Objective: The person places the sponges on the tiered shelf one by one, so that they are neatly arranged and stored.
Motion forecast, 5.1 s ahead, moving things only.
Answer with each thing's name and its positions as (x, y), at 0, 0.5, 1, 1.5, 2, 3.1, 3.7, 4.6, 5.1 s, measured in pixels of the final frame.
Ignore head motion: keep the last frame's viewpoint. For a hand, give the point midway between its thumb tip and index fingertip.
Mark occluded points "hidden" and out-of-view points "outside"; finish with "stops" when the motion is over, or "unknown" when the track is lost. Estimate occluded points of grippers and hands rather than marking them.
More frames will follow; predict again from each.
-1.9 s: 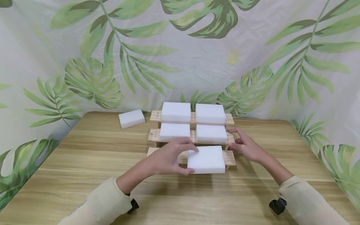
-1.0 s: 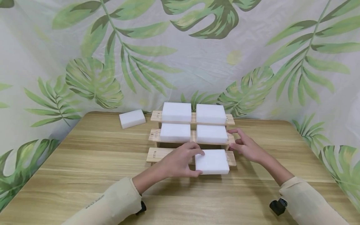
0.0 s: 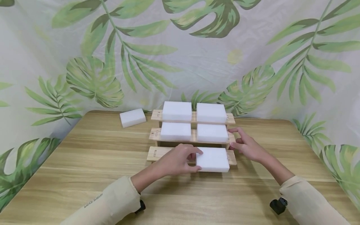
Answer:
left hand: (195, 161) (195, 157) (195, 155) (195, 155) (196, 154) (184, 150) (155, 136) (130, 122) (125, 123)

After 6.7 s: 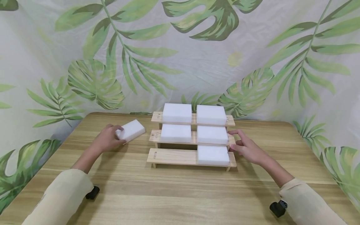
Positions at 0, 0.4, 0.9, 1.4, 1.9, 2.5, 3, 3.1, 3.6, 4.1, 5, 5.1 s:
white rectangular sponge: (130, 131) (128, 131) (128, 130) (128, 134) (130, 137) (133, 142) (137, 146) (138, 147) (142, 150) (152, 155) (171, 159) (172, 160)
left hand: (119, 135) (117, 136) (116, 135) (114, 139) (116, 141) (119, 145) (122, 149) (123, 149) (127, 153) (137, 157) (156, 161) (158, 162)

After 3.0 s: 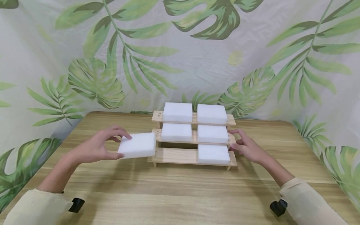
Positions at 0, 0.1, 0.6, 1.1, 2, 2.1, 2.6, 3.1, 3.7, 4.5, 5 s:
white rectangular sponge: (137, 145) (138, 146) (143, 149) (152, 154) (172, 158) (173, 159) (176, 159) (175, 158) (174, 158) (175, 154) (175, 153)
left hand: (123, 148) (124, 148) (128, 152) (137, 156) (157, 161) (158, 161) (160, 160) (159, 159) (158, 160) (158, 156) (158, 154)

